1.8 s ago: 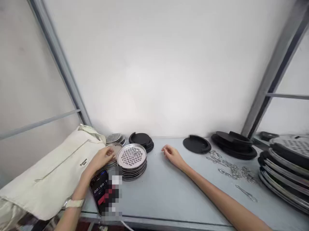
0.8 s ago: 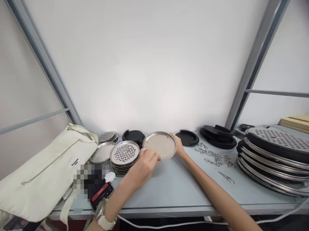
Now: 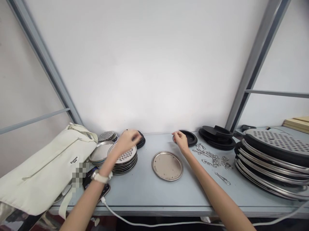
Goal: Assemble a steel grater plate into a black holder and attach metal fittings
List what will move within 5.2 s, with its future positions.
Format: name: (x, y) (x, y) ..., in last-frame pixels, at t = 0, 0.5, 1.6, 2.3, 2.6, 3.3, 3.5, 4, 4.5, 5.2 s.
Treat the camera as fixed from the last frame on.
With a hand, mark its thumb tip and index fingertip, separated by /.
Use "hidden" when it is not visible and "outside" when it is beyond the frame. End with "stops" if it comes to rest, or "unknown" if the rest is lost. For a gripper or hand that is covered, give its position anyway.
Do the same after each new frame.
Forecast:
small toothed steel insert disc: (106, 135) (109, 135) (171, 154) (165, 173) (161, 172) (158, 174) (158, 173) (159, 175) (160, 178) (159, 179)
left hand: (139, 136)/(139, 138) (105, 140)/(106, 137) (157, 159)/(166, 155) (157, 181)/(161, 175) (156, 182)/(159, 174) (148, 182)/(154, 183) (151, 191)/(156, 194) (152, 192)/(157, 194) (152, 192)/(156, 196) (153, 196)/(156, 200)
right hand: (175, 134)/(173, 135) (178, 134)/(176, 134) (171, 148)/(174, 150) (167, 145)/(168, 150) (171, 157)/(168, 158) (165, 185)/(162, 171) (165, 186)/(161, 174) (166, 190)/(161, 172) (165, 194)/(161, 181) (165, 189)/(163, 192)

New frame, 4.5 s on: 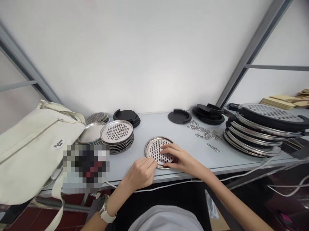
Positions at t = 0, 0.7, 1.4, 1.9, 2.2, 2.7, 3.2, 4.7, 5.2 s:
shallow steel dish: (160, 153) (160, 153) (158, 154) (154, 158) (157, 160) stops
small toothed steel insert disc: (161, 152) (159, 153) (158, 154) (154, 157) (157, 159) stops
left hand: (152, 166)/(156, 168) (154, 169)/(156, 172) (161, 171)/(158, 173) (168, 178)/(168, 172) (165, 180)/(159, 150) (162, 185)/(151, 143) (161, 184)/(151, 142) (158, 183)/(153, 142) (158, 184)/(155, 145)
right hand: (166, 165)/(160, 155) (165, 161)/(163, 164) (174, 145)/(170, 144) (170, 150)/(168, 150) (170, 148)/(168, 149) (171, 149)/(167, 148) (172, 148)/(168, 147) (166, 151)/(158, 144) (165, 152)/(158, 147)

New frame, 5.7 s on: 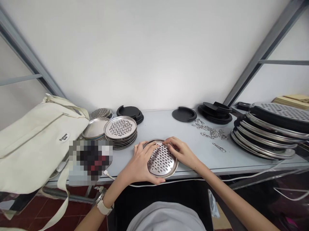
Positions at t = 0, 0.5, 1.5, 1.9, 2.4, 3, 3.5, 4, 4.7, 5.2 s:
left hand: (162, 183)/(161, 146) (160, 183)/(159, 150) (161, 183)/(158, 152) (161, 184)/(158, 151) (163, 185)/(162, 149) (165, 184)/(164, 151) (165, 183)/(164, 153) (165, 182)/(164, 153) (166, 180)/(157, 141) (163, 180)/(153, 138)
right hand: (169, 145)/(164, 145) (162, 143)/(159, 141) (162, 143)/(161, 142) (162, 142)/(161, 143) (162, 140)/(161, 144) (165, 145)/(161, 144) (166, 143)/(162, 146) (165, 145)/(163, 149) stops

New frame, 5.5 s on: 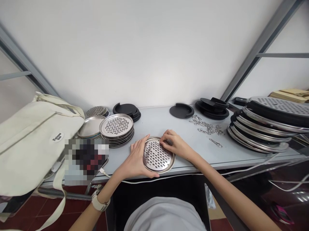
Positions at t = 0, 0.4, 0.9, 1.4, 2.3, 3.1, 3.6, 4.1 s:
shallow steel dish: (158, 156) (156, 154) (155, 154) (155, 154) (155, 147) stops
small toothed steel insert disc: (158, 155) (156, 153) (155, 153) (155, 153) (155, 145) (155, 145) hidden hidden
perforated steel grater plate: (116, 126) (116, 126) (116, 126) (116, 126) (116, 124) (123, 113) (157, 141) (155, 142)
left hand: (159, 177)/(150, 136) (159, 175)/(149, 135) (159, 176)/(149, 136) (159, 176)/(150, 136) (121, 138)/(124, 134) (111, 131)/(114, 128) (142, 140)/(139, 139) (140, 147)/(140, 144)
right hand: (162, 143)/(161, 143) (156, 165)/(152, 145) (157, 169)/(158, 135) (154, 168)/(157, 135) (165, 139)/(163, 135) (170, 136)/(167, 130) (170, 134)/(166, 130) (167, 136)/(164, 130)

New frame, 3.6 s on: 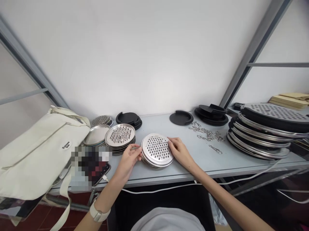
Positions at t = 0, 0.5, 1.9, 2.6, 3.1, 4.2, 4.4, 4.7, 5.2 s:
left hand: (143, 147)/(140, 146) (141, 154)/(141, 151) (139, 155)/(139, 151) (142, 154)/(139, 153) (141, 155)/(139, 153) (141, 155)/(138, 151) (143, 156)/(141, 149) (146, 158)/(145, 150) (144, 159)/(144, 150)
right hand: (169, 141)/(165, 138) (167, 143)/(164, 137) (165, 145)/(161, 139) (163, 149)/(160, 142) (166, 150)/(160, 145) (165, 148)/(160, 144) (162, 150)/(157, 143) (163, 150)/(157, 141) (167, 145)/(164, 137)

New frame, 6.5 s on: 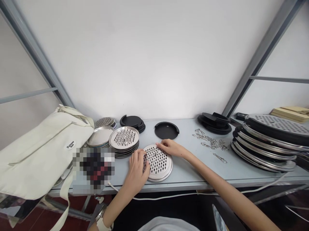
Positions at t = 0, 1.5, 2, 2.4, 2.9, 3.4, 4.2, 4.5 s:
shallow steel dish: (157, 166) (171, 153) (173, 137) (174, 149) (176, 154) (170, 156) (169, 161) (168, 161)
perforated steel grater plate: (157, 160) (171, 149) (173, 134) (174, 145) (176, 150) (170, 152) (168, 156) (168, 156)
round black holder: (167, 131) (158, 149) (161, 152) (159, 152) (161, 152) (160, 153) (159, 157) (159, 157)
left hand: (146, 162)/(148, 155) (148, 160)/(153, 149) (151, 163)/(154, 158) (150, 165)/(156, 156) (157, 180)/(162, 159) (149, 168)/(156, 160) (158, 173)/(152, 151) (157, 173)/(149, 149)
right hand: (157, 145)/(164, 151) (168, 134)/(164, 135) (175, 122)/(175, 127) (169, 132)/(169, 136) (169, 136)/(170, 142) (165, 139)/(169, 140) (176, 158)/(170, 145) (176, 178)/(170, 146)

